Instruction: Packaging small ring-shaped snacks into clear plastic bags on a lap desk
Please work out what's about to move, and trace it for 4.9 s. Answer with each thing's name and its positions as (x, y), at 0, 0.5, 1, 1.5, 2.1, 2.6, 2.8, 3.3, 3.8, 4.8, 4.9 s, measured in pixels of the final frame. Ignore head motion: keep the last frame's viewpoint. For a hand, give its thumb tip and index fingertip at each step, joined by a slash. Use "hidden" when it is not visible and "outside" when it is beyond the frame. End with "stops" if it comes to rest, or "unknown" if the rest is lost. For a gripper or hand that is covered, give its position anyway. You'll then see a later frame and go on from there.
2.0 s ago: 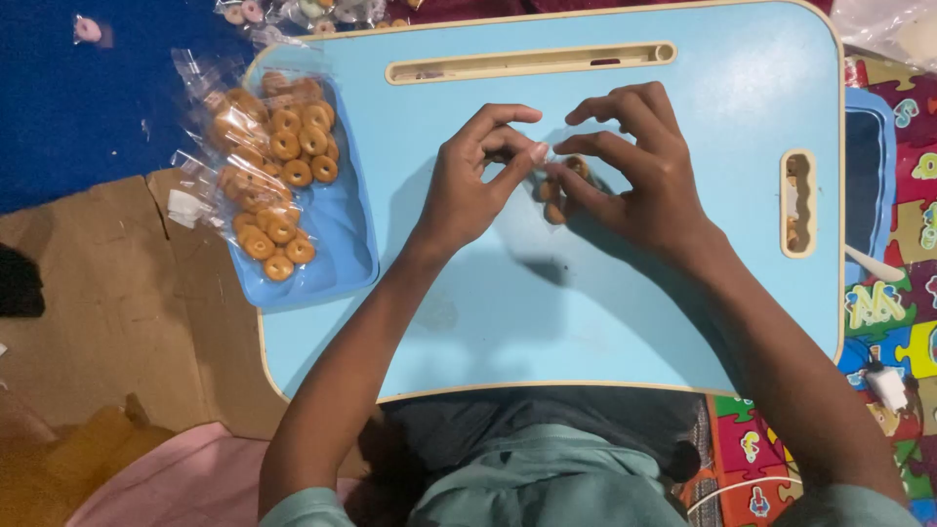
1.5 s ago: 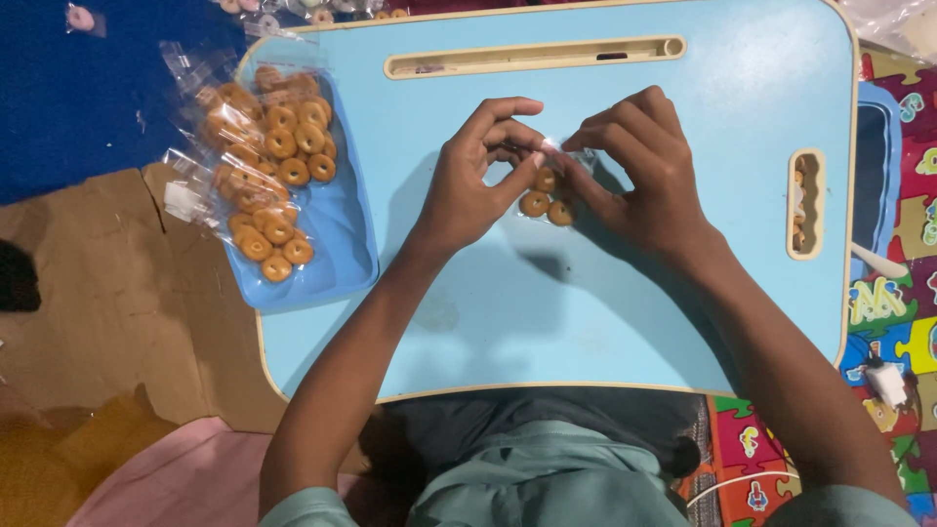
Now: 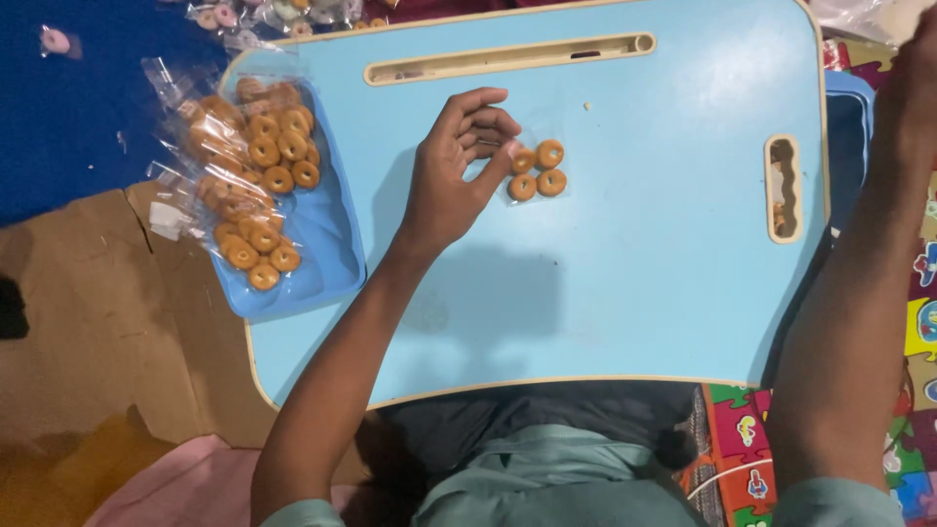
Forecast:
left hand: (518, 147)/(506, 100) (524, 154)/(509, 102) (518, 148)/(527, 143) (506, 139)/(523, 128) (509, 140)/(511, 133) (502, 148)/(513, 147) (498, 147)/(514, 145) (512, 144)/(517, 115) (528, 156)/(533, 162) (524, 151)/(527, 164) (515, 146)/(523, 163)
right hand: (917, 26)/(885, 6) (548, 157)/(542, 151) (564, 134)/(553, 136) (563, 131)/(560, 129) (571, 132)/(565, 124) (572, 128)/(566, 132) (590, 132)/(564, 132) (563, 133)/(569, 96) (537, 160)/(533, 155) (553, 147)/(553, 144) (556, 145)/(554, 142)

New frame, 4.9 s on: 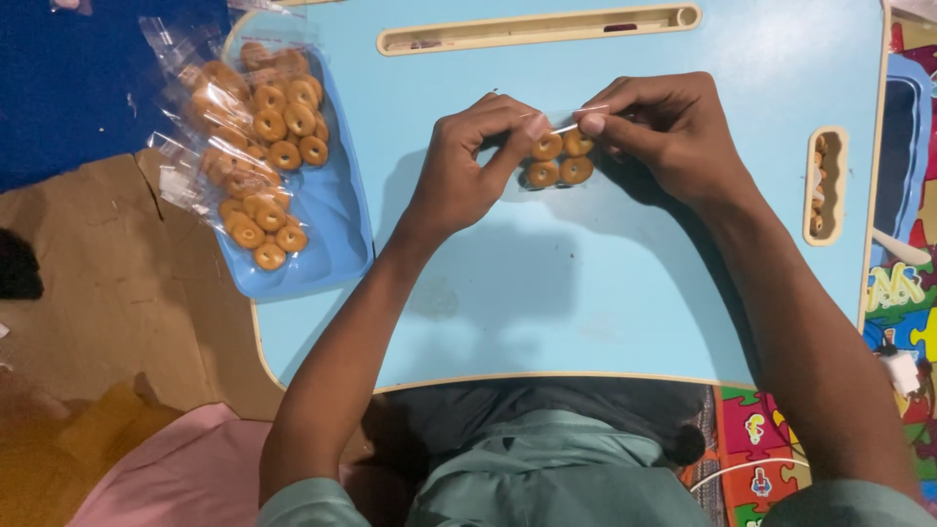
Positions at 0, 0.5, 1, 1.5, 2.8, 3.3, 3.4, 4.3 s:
clear bag of four ring snacks: (558, 157) (624, 196) hidden hidden hidden hidden hidden hidden
clear bag of four ring snacks: (286, 107) (286, 107) (286, 107) (283, 107) (576, 159) (575, 163) (572, 170) (578, 175)
left hand: (540, 124)/(547, 143) (497, 94)/(500, 55) (481, 112)/(496, 81) (500, 122)/(523, 96) (560, 154)/(561, 102) (559, 143)/(567, 126) (554, 146)/(562, 137) (559, 160)/(566, 163)
right hand: (583, 124)/(581, 120) (629, 140)/(620, 162) (595, 104)/(579, 59) (306, 114)/(342, 89) (582, 142)/(587, 112) (579, 140)/(575, 130) (592, 122)/(611, 83) (573, 147)/(576, 146)

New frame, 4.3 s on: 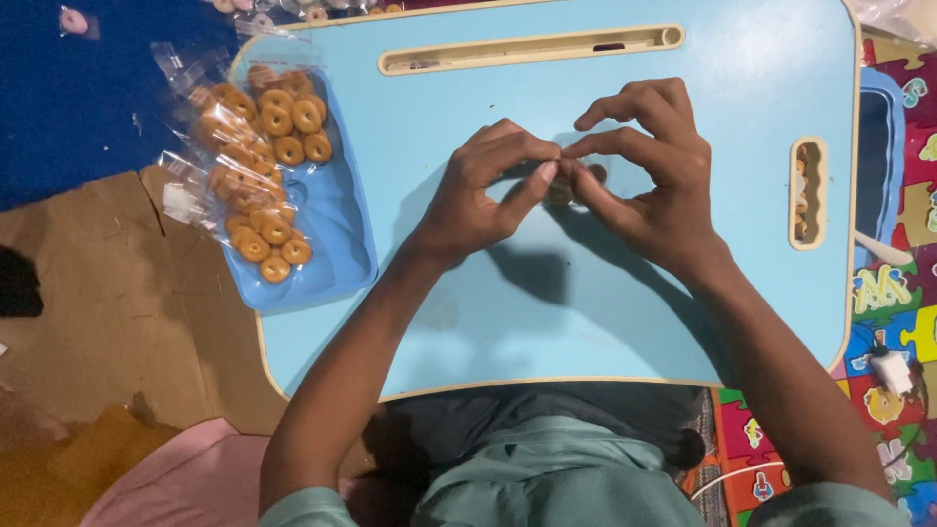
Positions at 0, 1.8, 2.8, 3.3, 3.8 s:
clear bag of four ring snacks: (571, 183) (544, 165) (555, 156) (557, 163) (558, 178)
left hand: (552, 170)/(560, 173) (550, 175)/(542, 102) (532, 140)/(544, 130) (529, 136)/(538, 126) (523, 149)/(532, 144)

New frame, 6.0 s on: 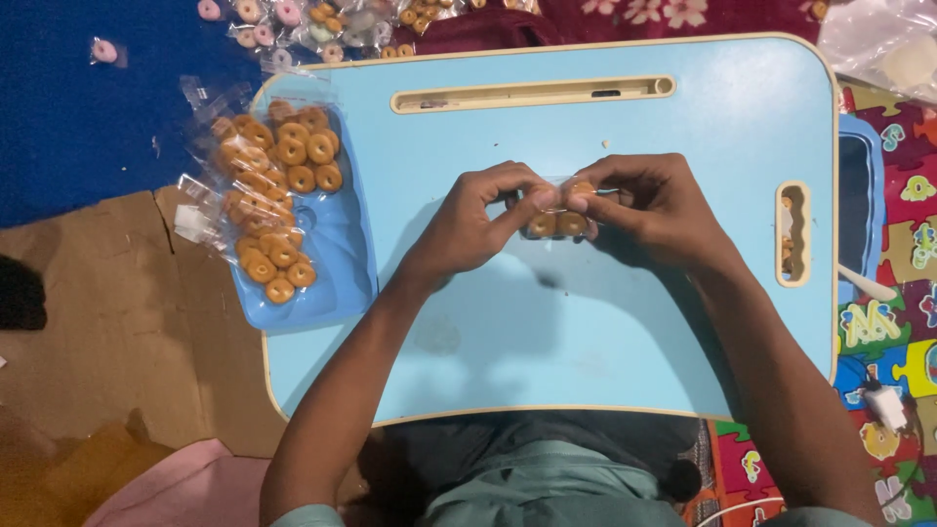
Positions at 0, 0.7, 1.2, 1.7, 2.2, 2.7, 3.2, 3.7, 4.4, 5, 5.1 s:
clear bag of four ring snacks: (559, 209) (595, 250) hidden hidden hidden hidden hidden hidden hidden hidden hidden
clear bag of four ring snacks: (306, 143) (306, 143) (306, 143) (306, 143) (300, 135) (345, 156) (567, 211) (549, 213) (559, 217) stops
left hand: (551, 199)/(555, 209) (519, 172)/(510, 128) (486, 145)/(481, 123) (478, 174)/(476, 145) (477, 160)/(469, 147) (496, 152)/(480, 153) (555, 196)/(554, 168) (539, 178)/(545, 192) (546, 192)/(552, 197) stops
right hand: (575, 205)/(561, 188) (608, 232)/(600, 232) (629, 140)/(620, 99) (359, 168)/(378, 149) (317, 120)/(342, 111) (366, 124)/(379, 113) (573, 184)/(579, 159) (568, 177)/(594, 140) (565, 181)/(565, 185) stops

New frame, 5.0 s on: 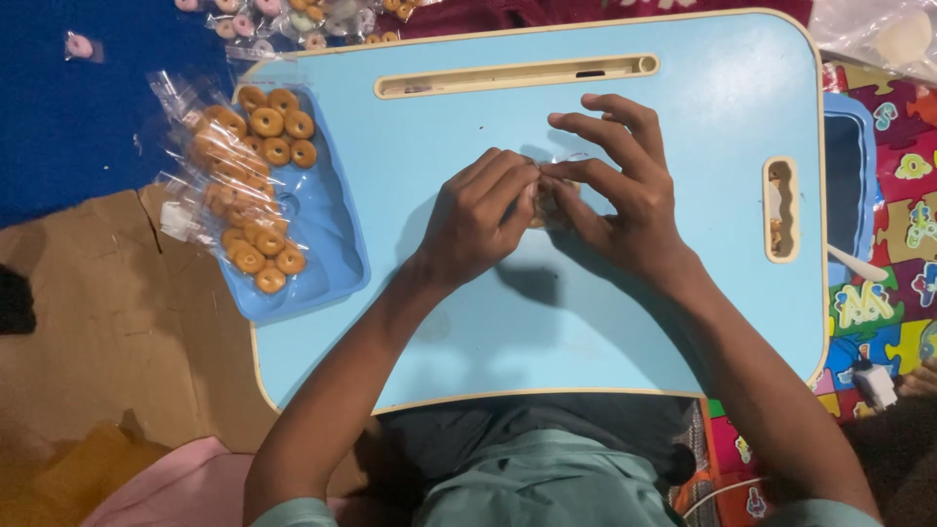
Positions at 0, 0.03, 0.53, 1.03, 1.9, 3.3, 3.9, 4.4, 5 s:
clear bag of four ring snacks: (543, 205) (543, 205) (550, 209) (541, 181) (539, 171) (536, 179) (539, 184) stops
left hand: (526, 180)/(534, 184) (526, 180)/(533, 186) (534, 181)/(534, 190) (512, 156)/(527, 164) (524, 166)/(521, 141) (522, 161)/(519, 156) (516, 156)/(518, 150) (510, 166)/(521, 162) (513, 169)/(524, 164)
right hand: (553, 168)/(551, 173) (553, 167)/(551, 173) (561, 162)/(561, 168) (877, 8)/(873, 28) unknown

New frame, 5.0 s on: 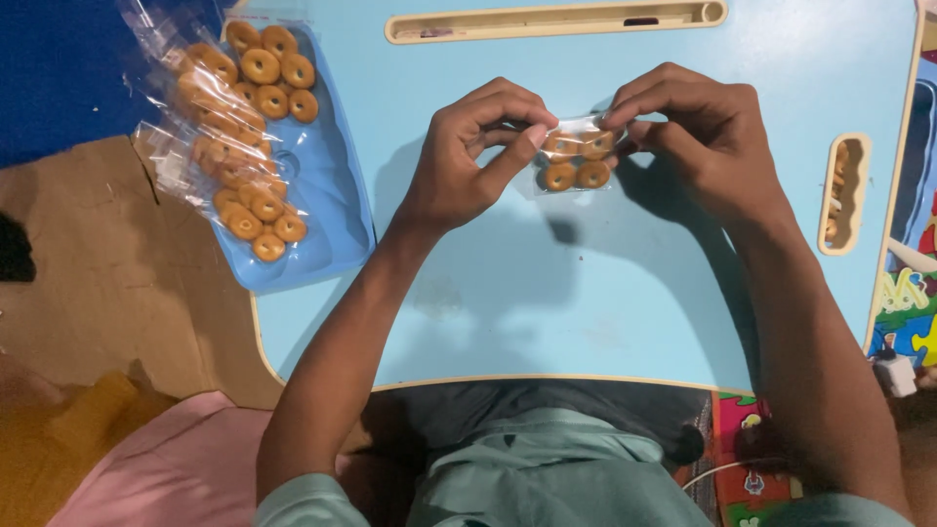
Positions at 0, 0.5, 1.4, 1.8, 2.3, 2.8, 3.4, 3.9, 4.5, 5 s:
clear bag of four ring snacks: (271, 62) (271, 62) (271, 62) (271, 62) (271, 62) (271, 62) (271, 62) (271, 62) (276, 48) (562, 124)
left hand: (541, 136)/(555, 131) (560, 142)/(551, 84) (550, 134)/(565, 153) (577, 154)/(566, 171) (555, 141)/(570, 151) (479, 93)/(498, 53) (494, 89)/(498, 78) (502, 128)/(494, 64) (503, 114)/(487, 106) (463, 87)/(516, 62)
right hand: (631, 125)/(609, 124) (601, 138)/(610, 123) (602, 138)/(592, 140) (572, 152)/(571, 136) (595, 147)/(576, 131) (635, 136)/(613, 130) (489, 89)/(494, 54) (318, 24)/(339, 27) (312, 7)/(327, 16) (602, 33)/(601, 49)

